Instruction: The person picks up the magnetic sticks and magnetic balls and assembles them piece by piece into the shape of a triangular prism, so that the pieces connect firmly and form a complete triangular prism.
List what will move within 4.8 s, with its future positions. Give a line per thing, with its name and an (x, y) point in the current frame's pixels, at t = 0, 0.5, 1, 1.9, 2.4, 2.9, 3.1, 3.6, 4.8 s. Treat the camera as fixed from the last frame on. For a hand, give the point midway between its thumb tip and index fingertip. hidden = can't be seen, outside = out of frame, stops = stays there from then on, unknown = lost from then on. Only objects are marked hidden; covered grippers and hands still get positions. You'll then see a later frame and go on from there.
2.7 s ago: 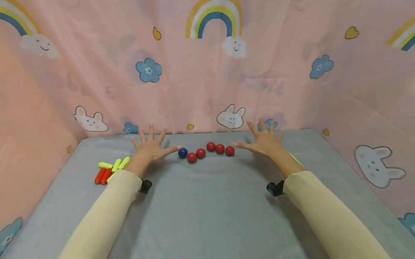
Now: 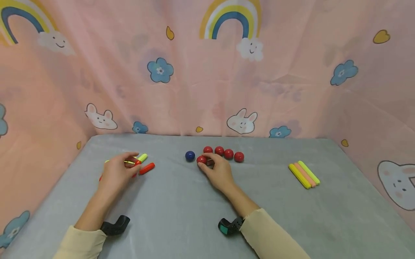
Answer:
red magnetic ball: (202, 160) (210, 153) (215, 151) (207, 157) (213, 160) (217, 160) (220, 160) (220, 159) (217, 163)
red magnetic stick: (135, 164) (187, 155) (202, 164) (202, 164) (199, 162) (205, 156) (207, 154) (208, 153) (205, 158)
left hand: (148, 161) (198, 147) (212, 164) (211, 165) (209, 162) (206, 157) (200, 153) (197, 150) (202, 149)
right hand: (206, 159) (215, 152) (220, 149) (214, 156) (214, 159) (213, 157) (214, 156) (214, 155) (210, 159)

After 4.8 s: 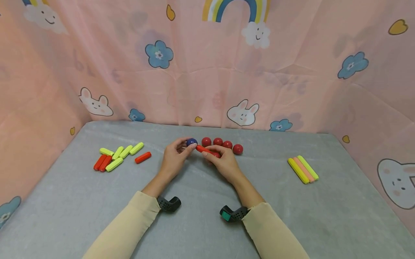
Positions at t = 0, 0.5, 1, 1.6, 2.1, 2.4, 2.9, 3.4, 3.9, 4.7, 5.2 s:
red magnetic ball: (216, 155) (211, 163) (212, 163) (212, 163) (210, 166) (208, 167) (208, 168) (210, 168) (212, 162) (220, 155) (221, 157)
red magnetic stick: (204, 150) (203, 150) (205, 148) (205, 150) (201, 154) (199, 155) (199, 156) (200, 154) (204, 148) (219, 141) (218, 144)
blue magnetic ball: (192, 143) (195, 141) (198, 138) (197, 140) (192, 147) (190, 148) (191, 149) (192, 147) (197, 140) (217, 129) (214, 131)
red magnetic stick: (143, 158) (143, 158) (145, 155) (173, 152) (180, 156) (183, 159) (186, 162) (189, 161) (194, 153) (208, 139) (210, 139)
left hand: (200, 141) (183, 139) (155, 154) (182, 152) (191, 155) (194, 157) (196, 159) (190, 154) (150, 145) (208, 138) (215, 142)
right hand: (209, 151) (209, 151) (210, 148) (209, 150) (206, 155) (204, 156) (204, 158) (204, 155) (209, 148) (223, 139) (225, 139)

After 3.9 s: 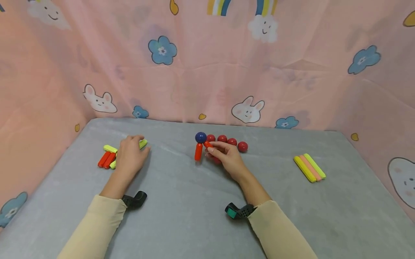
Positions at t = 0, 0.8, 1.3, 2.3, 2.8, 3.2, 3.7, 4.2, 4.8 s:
red magnetic ball: (217, 160) (225, 153) (226, 155) (229, 161) (228, 161) (223, 160) (198, 161) stops
red magnetic stick: (209, 146) (224, 139) (222, 142) (230, 149) (229, 150) (227, 150) (211, 157) (211, 162) (212, 163)
blue magnetic ball: (201, 137) (222, 126) (219, 128) (232, 133) (232, 133) (234, 136) (227, 149) (223, 164) (225, 164)
red magnetic stick: (198, 151) (213, 137) (214, 137) (220, 139) (219, 139) (220, 140) (212, 142) (215, 150) (220, 151)
red magnetic ball: (211, 138) (206, 138) (204, 139) (199, 146) (209, 148) (208, 145) (202, 135) (209, 141) (215, 139)
left hand: (153, 143) (213, 136) (219, 140) (207, 147) (216, 148) (215, 144) (210, 134) (216, 140) (189, 134)
right hand: (214, 146) (227, 137) (229, 137) (230, 137) (229, 137) (230, 136) (220, 143) (218, 143) (222, 140)

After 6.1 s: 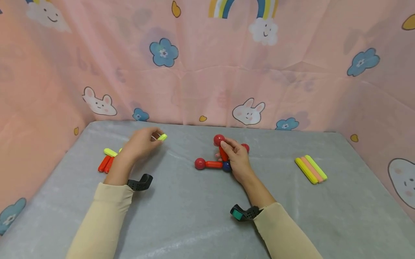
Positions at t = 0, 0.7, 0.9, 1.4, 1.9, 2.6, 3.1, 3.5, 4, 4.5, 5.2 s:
red magnetic ball: (200, 164) (200, 164) (199, 164) (200, 166) (200, 167) (200, 167) (202, 171) (197, 177) (192, 183) stops
red magnetic stick: (214, 165) (214, 165) (214, 165) (213, 166) (214, 167) (214, 167) (216, 171) (212, 176) (207, 185) stops
blue magnetic ball: (227, 166) (227, 167) (227, 166) (226, 166) (226, 168) (226, 168) (230, 171) (226, 177) (222, 184) stops
red magnetic stick: (223, 153) (223, 154) (223, 154) (222, 155) (221, 156) (221, 155) (223, 160) (217, 164) (214, 172) stops
red magnetic ball: (219, 140) (219, 141) (218, 141) (217, 142) (215, 143) (214, 142) (216, 148) (210, 154) (207, 162) stops
short neon yellow magnetic stick: (161, 138) (201, 150) (204, 151) (207, 153) (208, 154) (208, 153) (210, 158) (204, 165) (200, 172) stops
left hand: (170, 139) (210, 149) (212, 149) (215, 152) (216, 153) (213, 153) (215, 157) (210, 167) (202, 180) (198, 179) (195, 176)
right hand: (226, 140) (226, 141) (225, 141) (225, 141) (222, 142) (222, 141) (225, 149) (222, 162) (218, 179) stops

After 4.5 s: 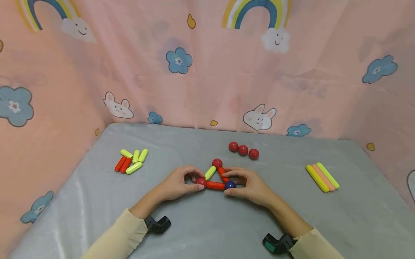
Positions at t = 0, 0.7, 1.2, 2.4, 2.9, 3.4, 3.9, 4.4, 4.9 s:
short neon yellow magnetic stick: (134, 168) (134, 168) (134, 168) (151, 165) (192, 169) (200, 174) stops
left hand: (210, 181) (207, 179) (152, 161) (162, 165) (198, 169) (209, 173) (211, 173) (210, 172) (192, 160)

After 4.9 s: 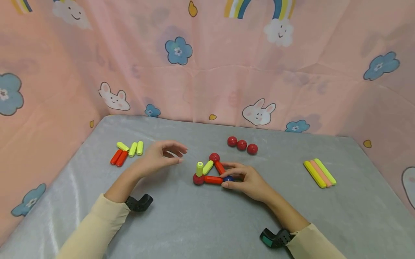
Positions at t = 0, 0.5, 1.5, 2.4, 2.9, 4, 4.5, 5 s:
red magnetic ball: (252, 149) (252, 149) (252, 149) (252, 149) (252, 157) (235, 145) (212, 142) (201, 154)
left hand: (191, 155) (188, 157) (208, 175) stops

